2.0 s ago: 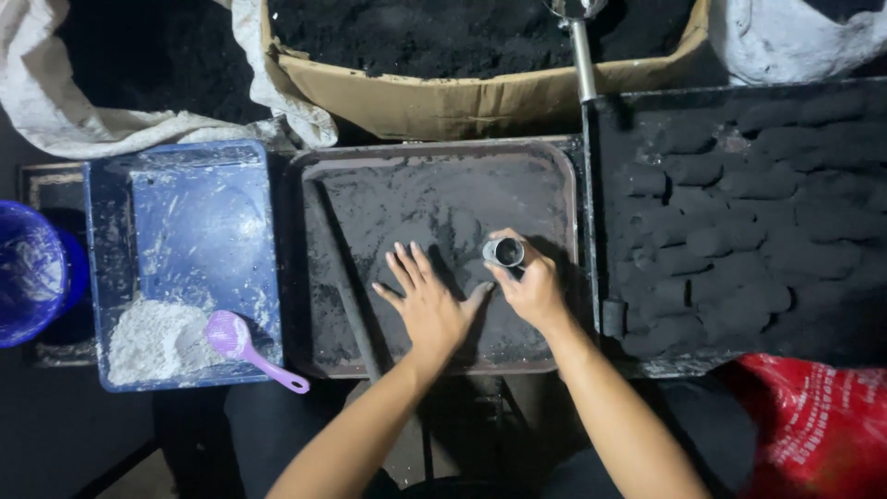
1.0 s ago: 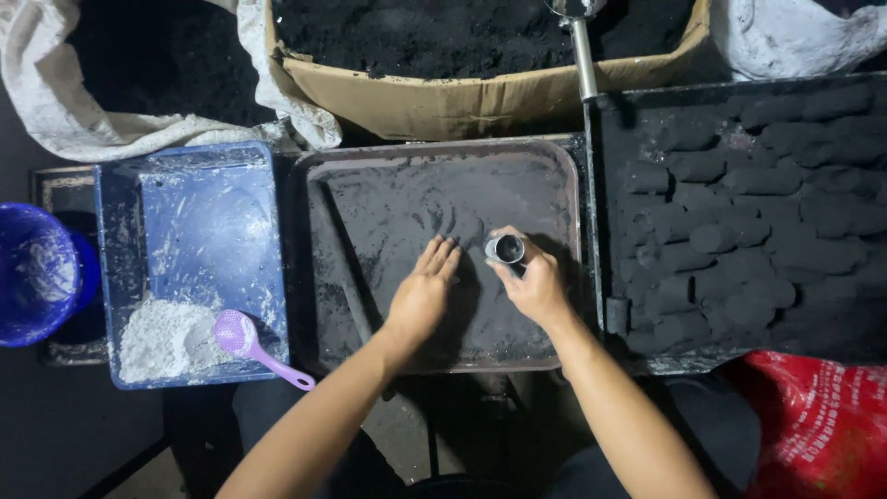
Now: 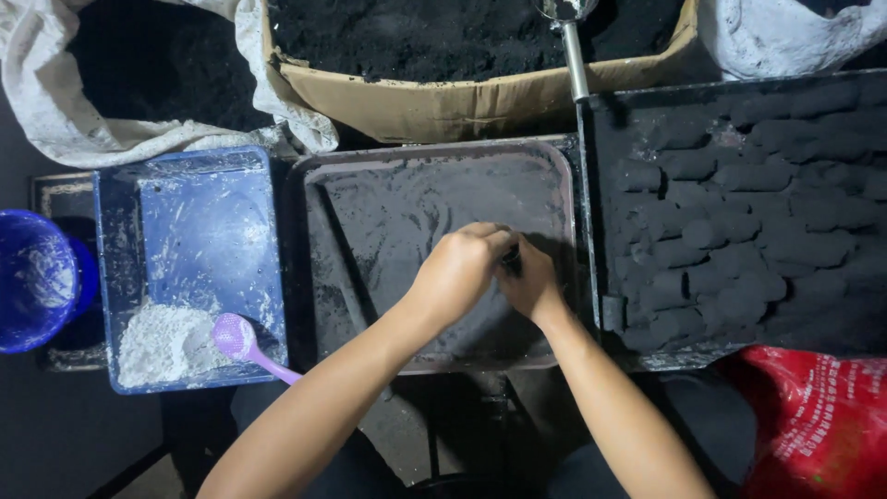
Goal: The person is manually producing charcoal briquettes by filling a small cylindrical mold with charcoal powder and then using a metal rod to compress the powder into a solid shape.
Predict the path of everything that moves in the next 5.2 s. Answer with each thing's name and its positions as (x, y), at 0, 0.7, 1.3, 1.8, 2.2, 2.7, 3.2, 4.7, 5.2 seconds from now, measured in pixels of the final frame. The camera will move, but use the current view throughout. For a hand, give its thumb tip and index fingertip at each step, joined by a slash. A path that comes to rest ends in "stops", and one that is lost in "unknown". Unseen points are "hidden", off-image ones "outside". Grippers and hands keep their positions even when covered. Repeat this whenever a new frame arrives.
left hand: (504, 245)/(516, 247) (482, 312)/(427, 264) (487, 262)/(488, 240) (480, 298)/(418, 257) (482, 278)/(467, 234) (447, 290)/(458, 273) (425, 257)/(437, 251) (483, 265)/(485, 218) (457, 287)/(410, 245)

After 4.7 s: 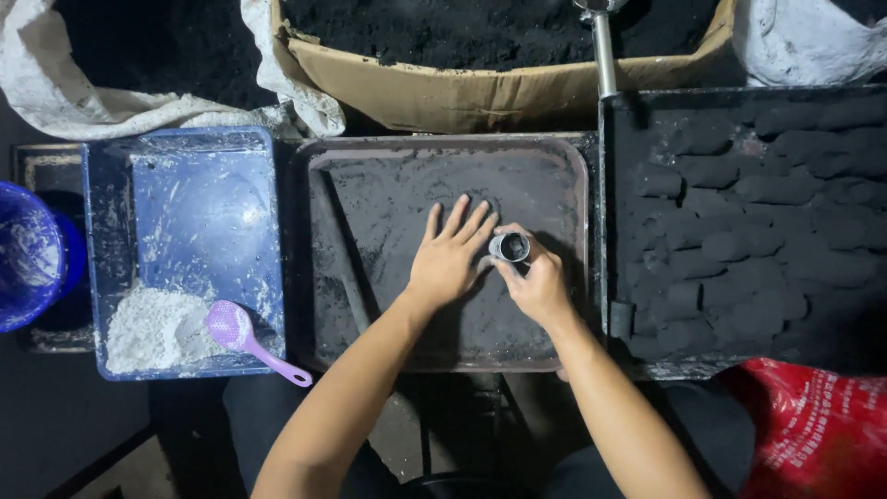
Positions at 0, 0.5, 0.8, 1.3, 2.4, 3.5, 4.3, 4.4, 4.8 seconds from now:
left hand: (491, 265)/(496, 216) (465, 287)/(418, 241) (482, 278)/(437, 227) (472, 272)/(483, 252) (516, 243)/(531, 241) (484, 271)/(484, 247) (479, 281)/(446, 236) (482, 280)/(450, 234) (468, 276)/(481, 260)
right hand: (490, 259)/(502, 231) (490, 261)/(499, 235) (491, 260)/(500, 232) (490, 259)/(501, 231) (499, 259)/(508, 250) (488, 258)/(499, 230) stops

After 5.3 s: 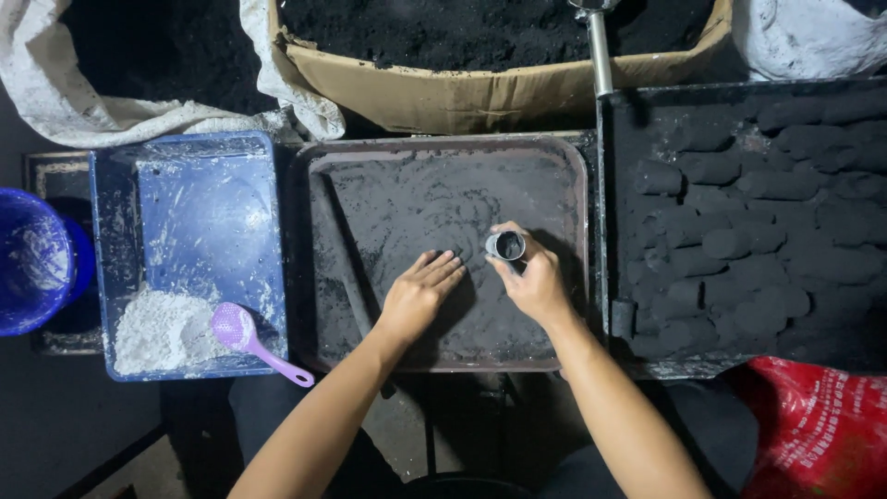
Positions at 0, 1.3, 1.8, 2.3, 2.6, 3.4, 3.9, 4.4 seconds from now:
long gray metal rod: (351, 284) (351, 284) (351, 284) (351, 284) (351, 284) (369, 280) (294, 274) (598, 220)
left hand: (454, 281)/(464, 274) (505, 267)/(509, 229) (499, 266)/(501, 232) (494, 272)/(501, 235) (495, 270)/(500, 235) (497, 271)/(499, 237) (518, 263)/(509, 230) (500, 267)/(500, 233)
right hand: (486, 258)/(497, 232) (506, 258)/(503, 244) (504, 249)/(517, 216) (515, 234)/(519, 225) (507, 248)/(516, 238) (378, 349)/(378, 356) (284, 339)/(248, 321) (562, 342)/(715, 303)

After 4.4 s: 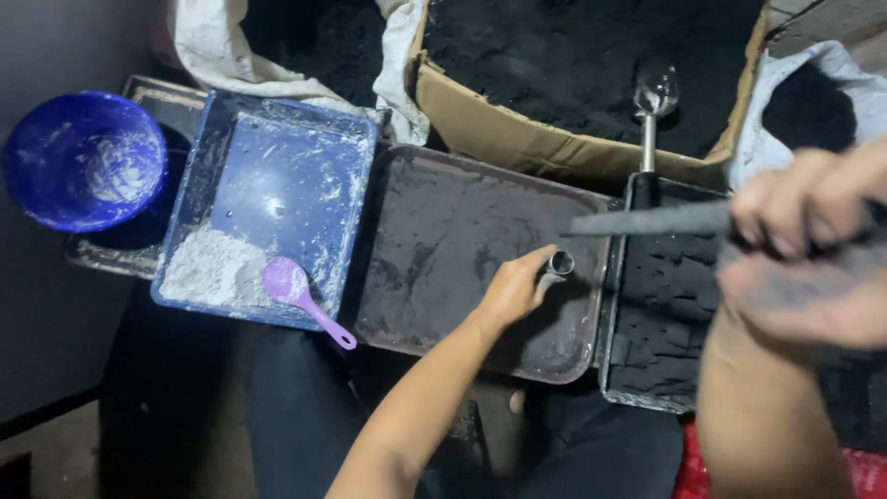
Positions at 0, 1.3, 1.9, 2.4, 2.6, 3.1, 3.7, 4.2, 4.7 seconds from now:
long gray metal rod: (721, 219) (658, 237) (650, 235) (662, 246) (681, 245) (664, 237) (685, 249) (674, 273) (662, 245)
left hand: (550, 278)/(558, 250) (555, 276)/(557, 248) (575, 271)/(570, 264) stops
right hand: (721, 269)/(839, 235) (726, 243)/(667, 230) (703, 236)/(646, 231) (728, 252)/(664, 243) (773, 253)/(699, 241) (736, 236)/(669, 236) (741, 260)/(690, 248) (732, 304)/(676, 278) (717, 258)/(667, 245)

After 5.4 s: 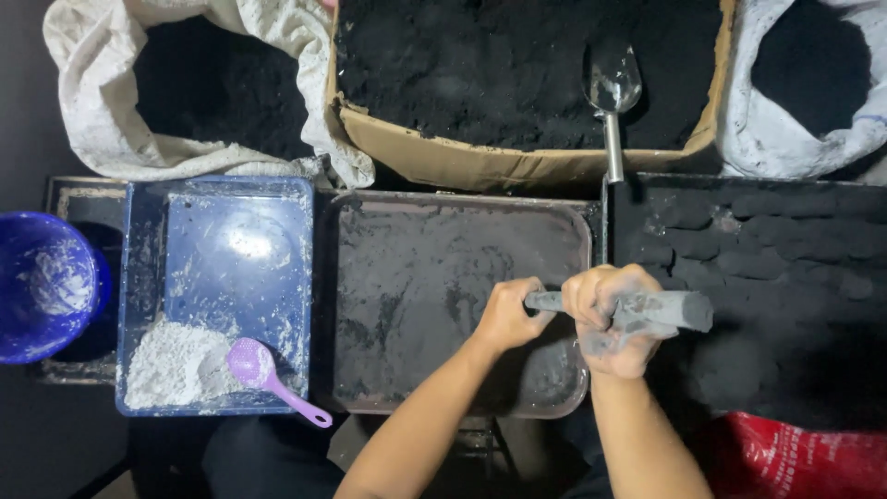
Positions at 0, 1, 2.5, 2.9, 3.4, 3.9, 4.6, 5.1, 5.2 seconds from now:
long gray metal rod: (613, 305) (630, 328) (634, 315) (596, 342) (607, 374) (618, 295) (621, 303) (701, 384) (749, 402)
right hand: (623, 334)/(606, 318) (682, 356)/(629, 325) (645, 278)/(637, 315) (599, 293)/(590, 344) (626, 324)/(592, 381) (590, 260)/(610, 319) (616, 251)/(609, 313) (731, 335)/(708, 381) (820, 368)/(782, 414)

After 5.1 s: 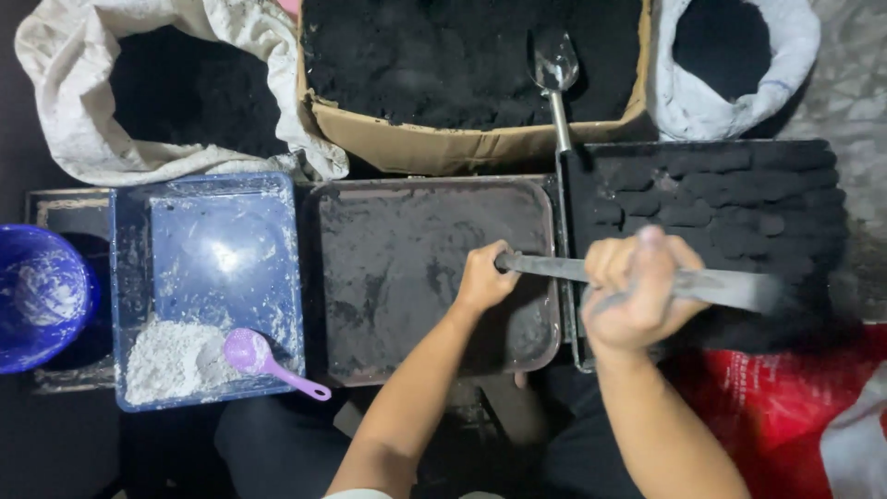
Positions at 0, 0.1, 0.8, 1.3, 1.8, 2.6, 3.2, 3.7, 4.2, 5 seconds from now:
long gray metal rod: (631, 277) (663, 279) (586, 227) (579, 213) (579, 221) (573, 215) (561, 259) (601, 261) (586, 228) (581, 262)
right hand: (649, 234)/(636, 274) (706, 241)/(687, 286) (567, 208)/(578, 227) (567, 181)/(572, 219) (551, 193)/(561, 247) (570, 202)/(572, 235) (551, 230)/(548, 262) (601, 230)/(592, 283) (577, 207)/(586, 248) (577, 234)/(581, 252)

